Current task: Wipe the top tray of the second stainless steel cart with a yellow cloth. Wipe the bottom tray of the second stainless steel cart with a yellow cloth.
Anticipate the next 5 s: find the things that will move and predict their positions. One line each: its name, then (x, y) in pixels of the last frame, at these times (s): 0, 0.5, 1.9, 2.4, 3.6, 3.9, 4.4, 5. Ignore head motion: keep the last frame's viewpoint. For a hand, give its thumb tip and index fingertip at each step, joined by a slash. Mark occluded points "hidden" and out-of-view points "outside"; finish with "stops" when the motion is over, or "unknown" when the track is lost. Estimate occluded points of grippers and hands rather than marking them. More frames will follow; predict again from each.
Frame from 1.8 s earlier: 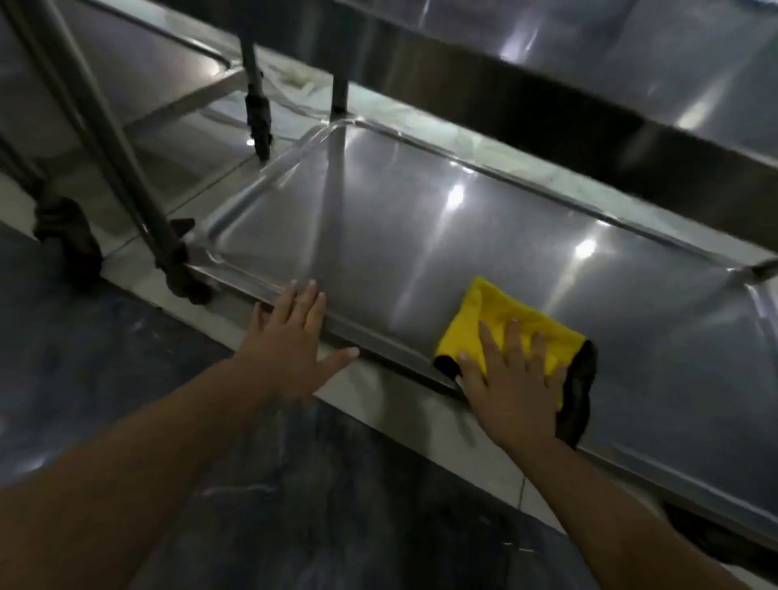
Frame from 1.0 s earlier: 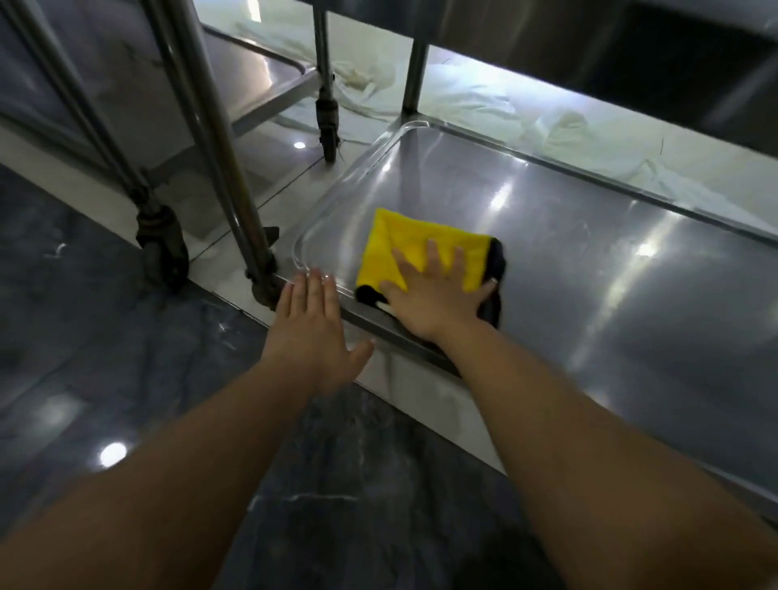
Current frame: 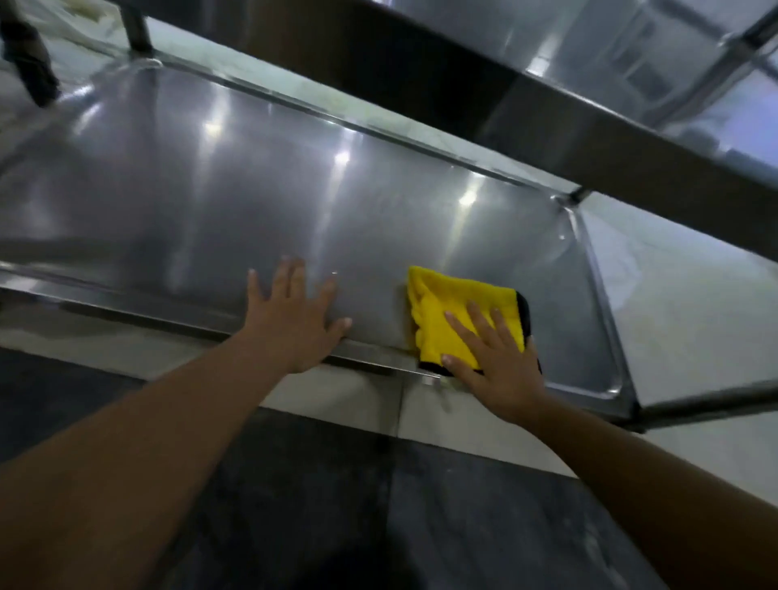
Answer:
yellow cloth with black trim: (468, 320) (511, 330) hidden hidden hidden hidden hidden hidden
right hand: (449, 357)/(456, 311) (486, 361)/(492, 321) unknown

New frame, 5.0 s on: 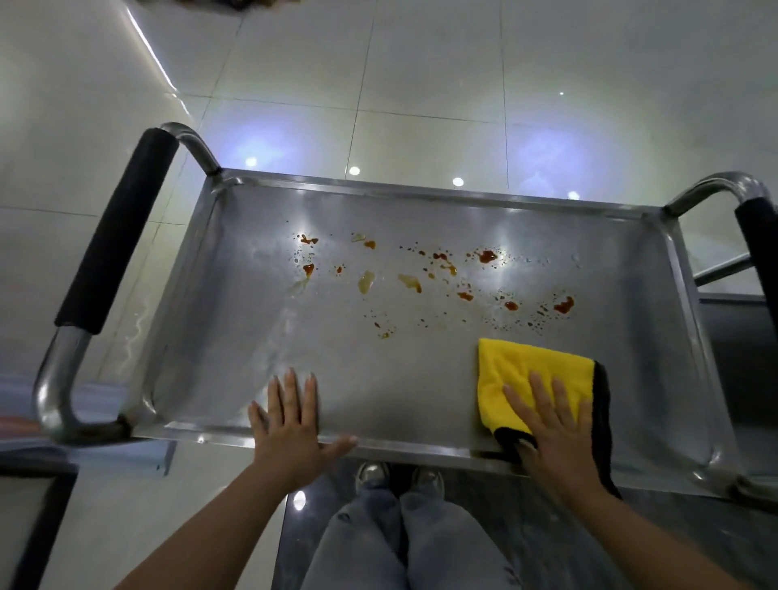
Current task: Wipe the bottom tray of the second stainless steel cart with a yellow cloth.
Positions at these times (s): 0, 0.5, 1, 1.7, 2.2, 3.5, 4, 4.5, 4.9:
yellow cloth with black trim: (541, 392) (407, 355) (313, 342) (265, 312) (415, 358) (561, 353) (544, 337) (481, 302) (524, 335)
left hand: (354, 433)/(307, 373) (343, 427)/(302, 369) (216, 392)/(166, 327) (217, 380)/(161, 316) (237, 372)/(187, 307) (467, 389)/(409, 294) (463, 385)/(403, 294) stops
right hand: (505, 430)/(510, 386) (390, 407)/(379, 360) (270, 353)/(291, 315) (225, 344)/(236, 302) (378, 381)/(397, 345) (548, 400)/(541, 358) (493, 358)/(512, 328) (453, 328)/(457, 294) (507, 366)/(502, 336)

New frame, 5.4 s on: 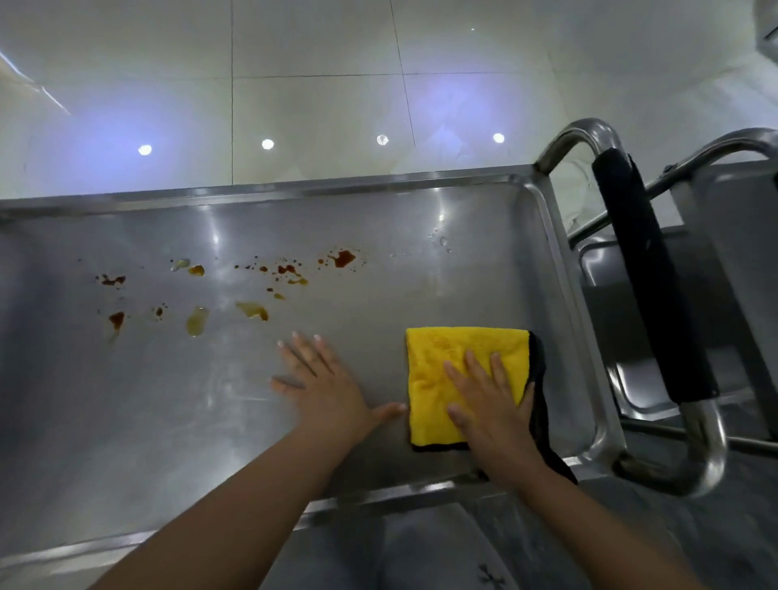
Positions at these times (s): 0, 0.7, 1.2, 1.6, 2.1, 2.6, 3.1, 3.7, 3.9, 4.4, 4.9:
yellow cloth with black trim: (474, 383) (477, 207) (405, 296) (363, 222) (376, 362) (326, 303) (238, 266) (193, 339) (143, 251) (117, 254) (133, 359)
left hand: (409, 391)/(303, 333) (407, 391)/(308, 332) (406, 393)/(307, 333) (404, 399)/(309, 335) (305, 436)/(261, 365) (128, 403)/(63, 363) (120, 399)/(59, 364) (112, 395)/(48, 357) (110, 389)/(46, 353) (91, 380)/(32, 347) outside
right hand: (446, 406)/(445, 361) (436, 225)/(437, 189) (377, 337)/(371, 290) (331, 250)/(324, 212) (327, 388)/(340, 334) (276, 323)/(294, 273) (200, 299)/(206, 247) (164, 393)/(149, 345) (117, 295)/(107, 252) (88, 292)/(78, 247) (88, 386)/(116, 328)

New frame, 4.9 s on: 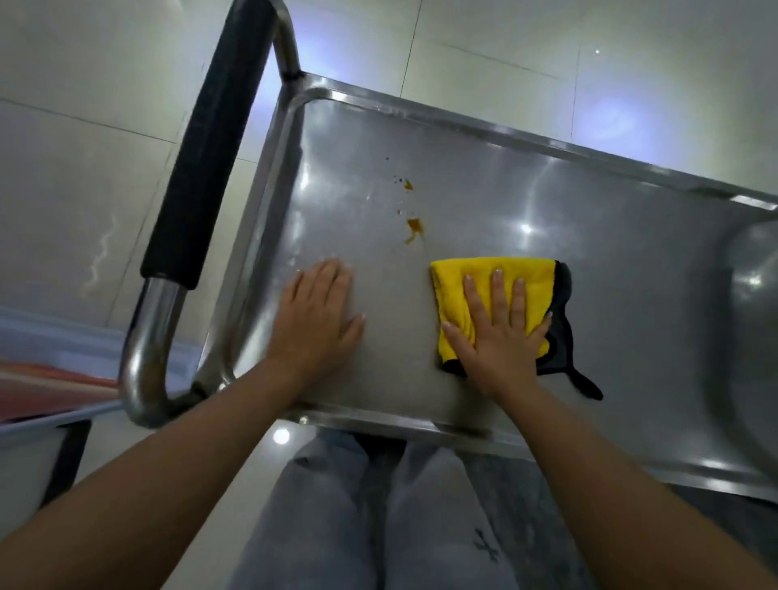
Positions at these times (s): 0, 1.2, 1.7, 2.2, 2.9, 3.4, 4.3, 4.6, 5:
yellow cloth with black trim: (500, 311) (389, 238) (374, 133) (475, 217) (405, 250) (364, 286) (451, 340) (369, 318) (459, 352)
left hand: (363, 314)/(344, 265) (343, 319)/(322, 275) (341, 321)/(323, 273) (360, 316)/(344, 270) (333, 380)/(295, 346) (336, 386)/(294, 352) (336, 422)/(293, 362) (327, 445)/(278, 373) (320, 442)/(278, 367)
right hand: (449, 322)/(474, 277) (361, 277)/(348, 235) (333, 152)/(334, 112) (429, 231)/(443, 190) (349, 261)/(361, 214) (347, 333)/(323, 291) (409, 365)/(413, 316) (314, 346)/(309, 298) (412, 390)/(415, 339)

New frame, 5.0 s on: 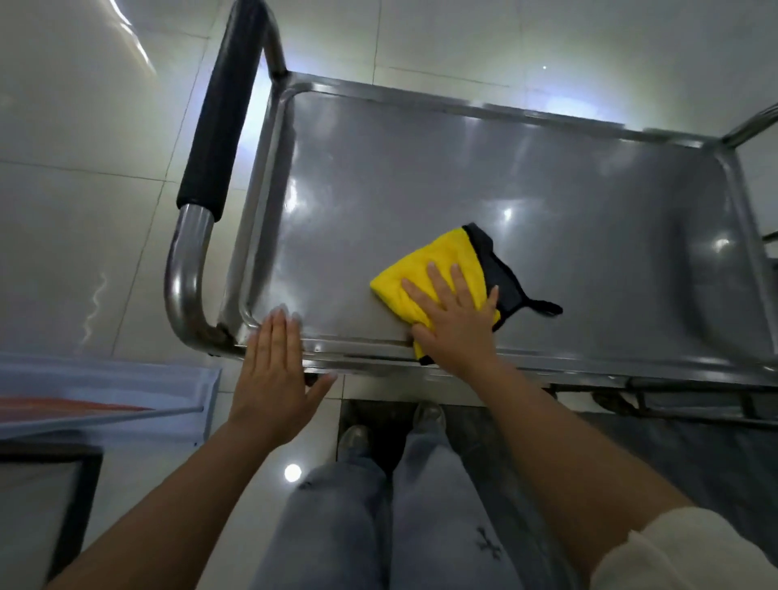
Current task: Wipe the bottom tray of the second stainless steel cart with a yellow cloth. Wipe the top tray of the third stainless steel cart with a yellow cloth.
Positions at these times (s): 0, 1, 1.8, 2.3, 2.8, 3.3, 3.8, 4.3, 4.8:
yellow cloth with black trim: (447, 286) (659, 324) (684, 318) (610, 315) (579, 319) (590, 335) (684, 480) (609, 462) (532, 361)
left hand: (336, 371)/(290, 318) (494, 337)/(458, 281) (650, 335)/(649, 281) (602, 286)/(596, 283) (546, 319)/(541, 307) (573, 344)/(571, 318) (690, 488)/(700, 448) (560, 448)/(545, 423) (491, 357)/(483, 337)
right hand: (412, 326)/(407, 282) (613, 353)/(628, 307) (714, 335)/(698, 288) (641, 295)/(618, 277) (582, 355)/(571, 317) (603, 360)/(620, 304) (692, 499)/(700, 462) (637, 474)/(638, 451) (516, 366)/(527, 357)

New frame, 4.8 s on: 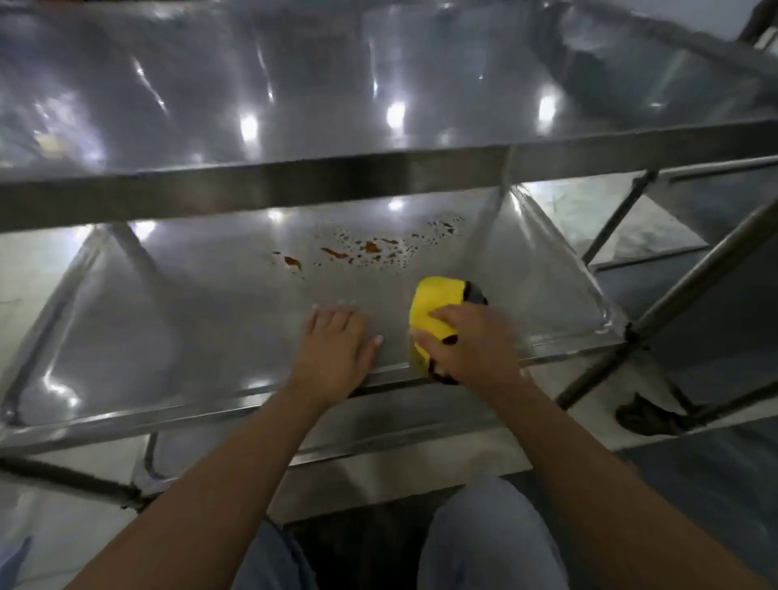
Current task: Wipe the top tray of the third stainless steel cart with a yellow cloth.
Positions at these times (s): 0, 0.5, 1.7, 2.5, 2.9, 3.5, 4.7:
yellow cloth with black trim: (442, 319) (494, 290) (420, 280) (428, 307) (433, 297) (333, 312) (88, 327)
left hand: (375, 335)/(364, 316) (373, 341)/(354, 307) (371, 343)/(353, 312) (350, 338)/(337, 327) (230, 361)/(214, 344) (192, 352)/(191, 341) (70, 360)/(26, 347)
right hand: (416, 332)/(437, 320) (478, 307)/(472, 277) (428, 292)/(407, 271) (420, 322)/(408, 291) (411, 307)/(411, 279) (327, 328)/(313, 298) (91, 348)/(74, 336)

